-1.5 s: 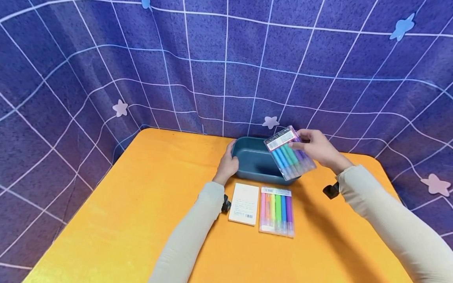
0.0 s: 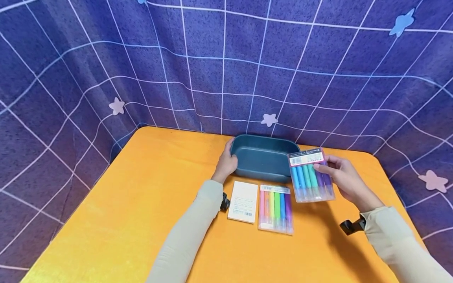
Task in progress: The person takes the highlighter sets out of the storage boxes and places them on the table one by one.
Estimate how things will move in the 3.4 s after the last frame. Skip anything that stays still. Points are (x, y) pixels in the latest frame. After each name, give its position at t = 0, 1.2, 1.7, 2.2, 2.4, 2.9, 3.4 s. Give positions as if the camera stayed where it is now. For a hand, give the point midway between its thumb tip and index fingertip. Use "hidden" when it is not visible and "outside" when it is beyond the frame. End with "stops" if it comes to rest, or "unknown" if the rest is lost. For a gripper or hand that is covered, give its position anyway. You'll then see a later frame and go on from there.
blue, green and purple highlighter set: (311, 176) (318, 197) (320, 205) (317, 208) (316, 209) stops
right hand: (309, 163) (316, 184) (317, 191) (315, 195) (314, 196) (314, 201) (319, 204)

